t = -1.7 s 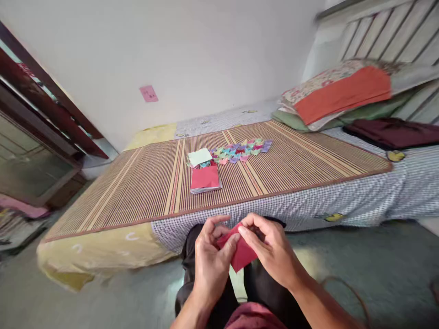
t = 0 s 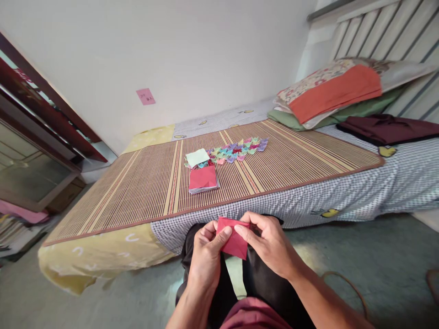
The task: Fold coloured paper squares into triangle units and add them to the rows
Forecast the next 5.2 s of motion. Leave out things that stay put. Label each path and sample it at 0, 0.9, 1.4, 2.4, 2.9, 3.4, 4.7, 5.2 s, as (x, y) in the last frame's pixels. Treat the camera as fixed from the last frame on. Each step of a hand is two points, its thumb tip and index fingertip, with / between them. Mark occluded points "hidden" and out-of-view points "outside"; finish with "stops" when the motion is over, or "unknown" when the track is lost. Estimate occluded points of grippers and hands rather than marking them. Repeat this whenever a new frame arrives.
red folded origami paper: (233, 238) (238, 244) (235, 245) (240, 252) (235, 240) (232, 227) (233, 238) (228, 229)
left hand: (233, 226)/(226, 236) (241, 234)/(234, 249) (244, 238)/(233, 255) (243, 239)/(232, 251) (235, 233)/(232, 237) (224, 223)/(226, 226) (234, 241)/(232, 229) (228, 235)/(226, 224)
right hand: (236, 225)/(245, 238) (235, 225)/(239, 239) (235, 224)/(240, 237) (231, 226)/(238, 238) (237, 221)/(247, 236) (248, 209)/(241, 209) (244, 231)/(233, 234) (236, 231)/(230, 231)

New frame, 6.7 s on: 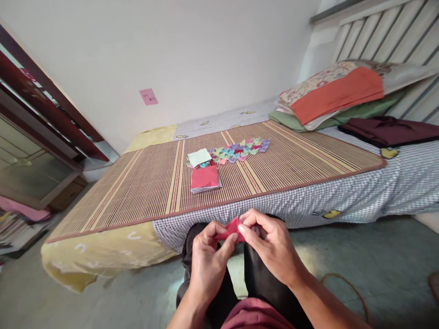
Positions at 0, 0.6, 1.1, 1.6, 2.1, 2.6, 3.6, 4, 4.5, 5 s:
left hand: (237, 232)/(230, 244) (237, 230)/(229, 243) (240, 231)/(234, 243) (241, 230)/(232, 243) (240, 228)/(232, 243) (242, 229)/(231, 237) (247, 236)/(238, 248) (234, 226)/(230, 234) (232, 226)/(228, 237) (243, 234)/(233, 249)
right hand: (240, 224)/(247, 238) (242, 225)/(252, 239) (242, 225)/(251, 237) (242, 224)/(251, 237) (242, 222)/(248, 232) (240, 220)/(242, 231) (236, 227)/(240, 236) (231, 227)/(243, 239) (248, 214)/(250, 225) (235, 225)/(234, 230)

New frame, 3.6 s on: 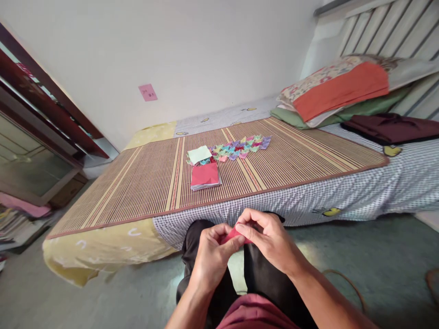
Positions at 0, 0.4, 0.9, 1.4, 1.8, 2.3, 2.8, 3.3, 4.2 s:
red folded origami paper: (235, 235) (232, 223) (230, 223) (237, 229) (236, 229) (234, 229) (237, 233) (238, 229) (236, 233)
left hand: (247, 234)/(239, 245) (234, 223)/(231, 231) (233, 223)/(228, 234) (244, 231)/(234, 246) (243, 228)/(240, 243) (240, 227)/(238, 243) (241, 229)/(239, 246) (245, 230)/(238, 240) (237, 227)/(231, 240)
right hand: (236, 224)/(240, 233) (232, 225)/(243, 237) (249, 211)/(251, 222) (236, 222)/(234, 227) (240, 219)/(240, 232) (240, 220)/(236, 228) (239, 218)/(241, 231) (245, 213)/(249, 227) (235, 217)/(239, 229)

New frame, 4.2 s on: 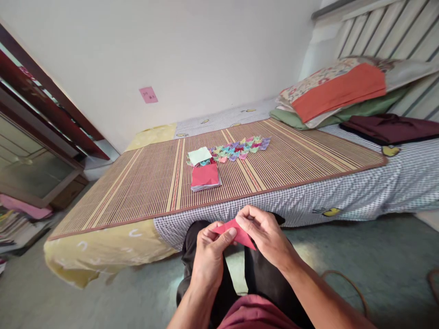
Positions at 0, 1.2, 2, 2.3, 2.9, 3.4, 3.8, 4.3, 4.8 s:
red folded origami paper: (236, 232) (229, 225) (229, 229) (228, 229) (240, 232) (238, 236) (235, 244) (232, 237) (233, 235)
left hand: (237, 227)/(231, 239) (233, 225)/(228, 234) (225, 219)/(224, 221) (223, 218)/(224, 220) (231, 223)/(233, 227) (234, 222)/(239, 223) (234, 225)/(238, 221) (228, 222)/(230, 230) (229, 224)/(228, 229)
right hand: (235, 217)/(239, 228) (236, 220)/(240, 231) (234, 231)/(233, 234) (234, 229)/(235, 235) (240, 225)/(230, 226) (238, 227)/(231, 230) (240, 231)/(229, 239) (243, 227)/(231, 220) (237, 223)/(236, 232)

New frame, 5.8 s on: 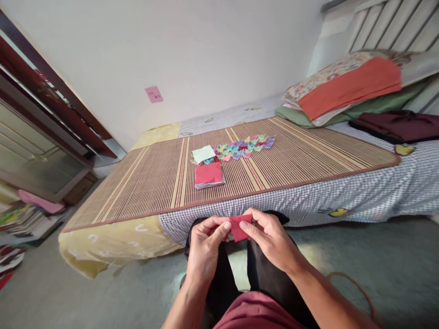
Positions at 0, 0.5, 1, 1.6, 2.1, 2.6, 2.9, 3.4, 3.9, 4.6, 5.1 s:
red folded origami paper: (240, 228) (242, 231) (245, 232) (248, 231) (240, 221) (240, 221) (237, 219) (235, 217) (236, 216) (234, 213) (223, 181)
left hand: (233, 221)/(233, 225) (238, 221)/(237, 231) (241, 221)/(238, 233) (244, 221)/(239, 233) (233, 216)/(232, 228) (231, 216)/(230, 228) (228, 214)/(224, 225) (228, 215)/(224, 224) (228, 215)/(227, 223) (225, 208)/(221, 220) (216, 172)/(210, 174)
right hand: (239, 220)/(242, 232) (238, 223)/(244, 236) (241, 218)/(250, 237) (241, 225)/(246, 235) (247, 217)/(258, 234) (240, 222)/(252, 235) (243, 219)/(247, 236) (244, 211)/(245, 229) (245, 212)/(249, 224) (243, 208)/(248, 216) (217, 180)/(221, 187)

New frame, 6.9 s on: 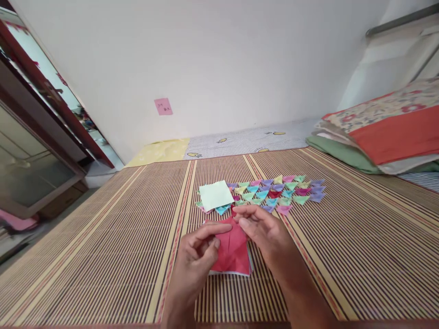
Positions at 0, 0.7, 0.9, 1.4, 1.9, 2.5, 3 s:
left hand: (223, 237)/(229, 227) (218, 236)/(225, 227) (221, 233)/(230, 227) (227, 234)/(227, 241) (223, 230)/(221, 223) (212, 223)/(216, 220) (223, 225)/(224, 229)
right hand: (240, 218)/(234, 213) (236, 233)/(231, 233) (238, 225)/(237, 238) (231, 230)/(232, 240) (233, 227)/(232, 235) (235, 233)/(226, 240) (234, 236)/(226, 245)

